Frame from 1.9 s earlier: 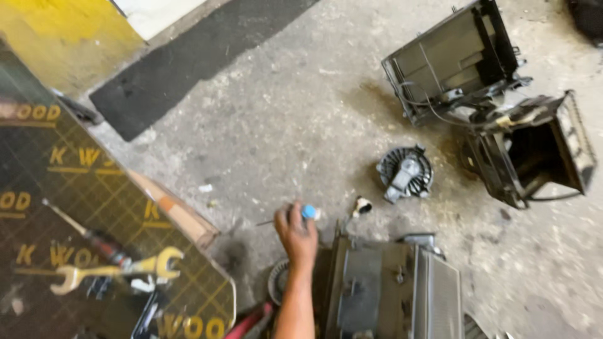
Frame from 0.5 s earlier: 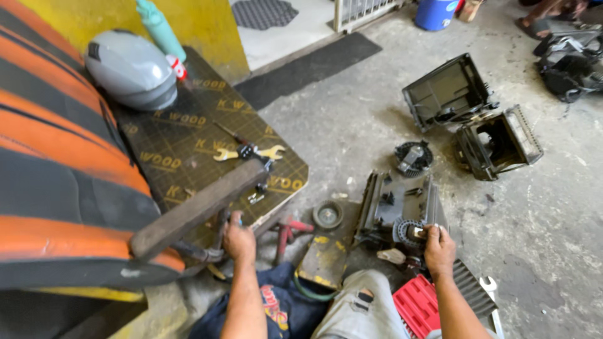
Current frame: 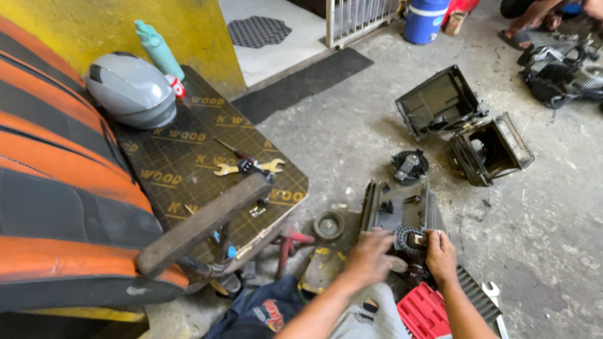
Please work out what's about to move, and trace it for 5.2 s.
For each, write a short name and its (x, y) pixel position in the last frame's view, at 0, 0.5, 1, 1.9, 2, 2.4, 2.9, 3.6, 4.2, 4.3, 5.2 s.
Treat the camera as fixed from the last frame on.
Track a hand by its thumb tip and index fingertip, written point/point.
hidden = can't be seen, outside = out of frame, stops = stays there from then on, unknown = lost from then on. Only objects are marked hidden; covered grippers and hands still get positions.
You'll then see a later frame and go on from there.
left hand: (389, 255)/(392, 231) (440, 239)/(439, 223) (432, 237)/(435, 229) (430, 245)/(431, 237) (431, 246)/(431, 237) (433, 245)/(432, 238) (435, 248)/(433, 237) (429, 248)/(431, 232) (430, 249)/(429, 231) (430, 248)/(430, 231) (423, 243)/(430, 232)
right hand: (434, 230)/(426, 231) (431, 234)/(429, 231) (433, 237)/(432, 238) (432, 241)/(431, 242) (428, 243)/(433, 242) (430, 241)/(434, 239) (432, 236)/(429, 232) (441, 221)/(437, 223) (435, 237)/(433, 233) (434, 235)/(432, 233) (435, 231)/(432, 232)

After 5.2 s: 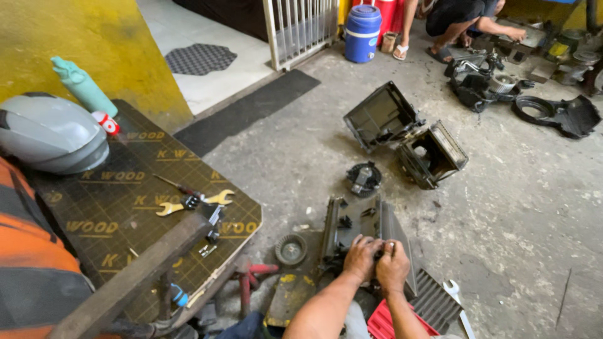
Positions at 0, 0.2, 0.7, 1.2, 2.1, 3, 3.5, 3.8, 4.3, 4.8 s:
black AC housing with evaporator core: (366, 237) (363, 235) (355, 225) (360, 231) (360, 236) (356, 234) (355, 232) (354, 231) (354, 228) (348, 227)
left hand: (381, 252)/(386, 241) (385, 254)/(386, 239) (219, 161)/(171, 173) (244, 173)/(212, 176) (393, 251)/(390, 237) (392, 247)/(386, 233) (393, 246)/(386, 231) (394, 244)/(387, 231) (385, 240)/(382, 231) (381, 242)/(377, 230)

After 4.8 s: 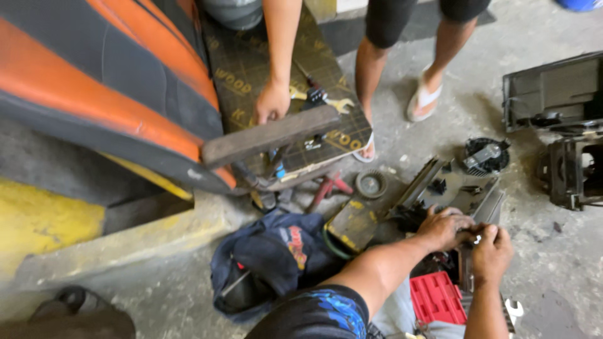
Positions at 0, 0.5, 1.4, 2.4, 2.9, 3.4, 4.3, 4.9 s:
blue-handled screwdriver: (275, 160) (275, 160) (275, 160) (285, 150) (337, 150) (391, 149) (279, 144) (494, 195)
black AC housing with evaporator core: (450, 203) (450, 204) (451, 212) (451, 205) (452, 205) (453, 209) (454, 206) (457, 215)
left hand: (485, 237)/(485, 223) (484, 238)/(483, 220) (487, 245)/(493, 228) (311, 155)/(301, 141) (348, 158)/(333, 149) (396, 154)/(393, 154) (292, 128)/(274, 126) (460, 203)/(479, 186)

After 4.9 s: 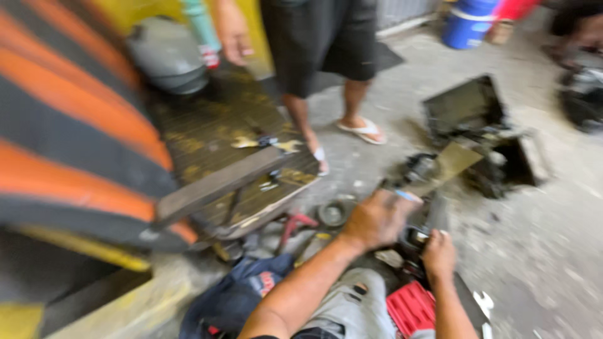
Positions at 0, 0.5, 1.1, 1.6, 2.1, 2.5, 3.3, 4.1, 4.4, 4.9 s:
blue-handled screwdriver: (411, 194) (428, 165) (252, 186) (241, 196) stops
black AC housing with evaporator core: (407, 222) (412, 220) (405, 215) (403, 212) (404, 217) (405, 223) (398, 212) (402, 223) (412, 231) (416, 235)
left hand: (396, 209)/(406, 191) (424, 195)/(425, 160) (261, 172)/(248, 168) (304, 181)/(292, 169) (442, 243)/(440, 225) (439, 239)/(440, 229) (439, 244)/(434, 225) (439, 245)/(441, 233) (438, 252)/(438, 239) (431, 248)/(435, 241)
right hand: (435, 230)/(435, 232) (435, 229)/(435, 235) (433, 227)/(433, 231) (434, 227)/(433, 231) (440, 229)/(446, 233) (438, 238)/(439, 237) (441, 221)/(432, 219) (432, 240)/(432, 239) stops

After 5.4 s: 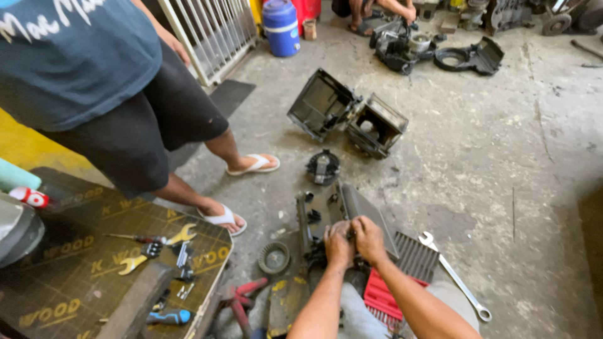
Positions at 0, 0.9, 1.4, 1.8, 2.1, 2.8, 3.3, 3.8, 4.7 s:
black AC housing with evaporator core: (341, 222) (338, 223) (335, 230) (332, 222) stops
left hand: (356, 228)/(354, 216) (366, 234)/(357, 220) (363, 240)/(355, 221) (364, 240)/(357, 224) (364, 241)/(356, 225) (362, 240)/(354, 222) (359, 239)/(355, 223) (364, 239)/(357, 222) (357, 226)/(352, 214)
right hand: (354, 217)/(353, 219) (399, 106)/(396, 112) (424, 158)/(410, 164) (363, 222)/(364, 217) (357, 221)/(358, 216) (356, 228)/(353, 216) (356, 230)/(354, 221) (361, 222)/(361, 215) (351, 225)/(347, 214)

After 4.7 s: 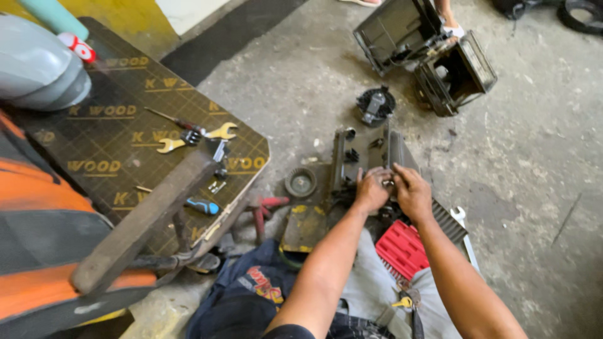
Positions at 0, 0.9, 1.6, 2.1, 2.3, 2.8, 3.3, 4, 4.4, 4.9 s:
black AC housing with evaporator core: (373, 166) (377, 171) (382, 177) (379, 174) (376, 171) (366, 160) stops
left hand: (402, 182)/(400, 168) (399, 191)/(395, 184) (393, 197)/(385, 189) (399, 190)/(394, 183) (403, 188)/(394, 176) (405, 179)/(396, 167) (408, 179)/(400, 165) (407, 180)/(402, 167) stops
right hand: (395, 179)/(395, 167) (412, 192)/(420, 182) (400, 220)/(409, 199) (400, 202)/(410, 185) (401, 200)/(408, 188) (398, 191)/(404, 171) (397, 187)/(403, 170) (397, 187)/(403, 170) (398, 187)/(405, 170) (399, 190)/(407, 173)

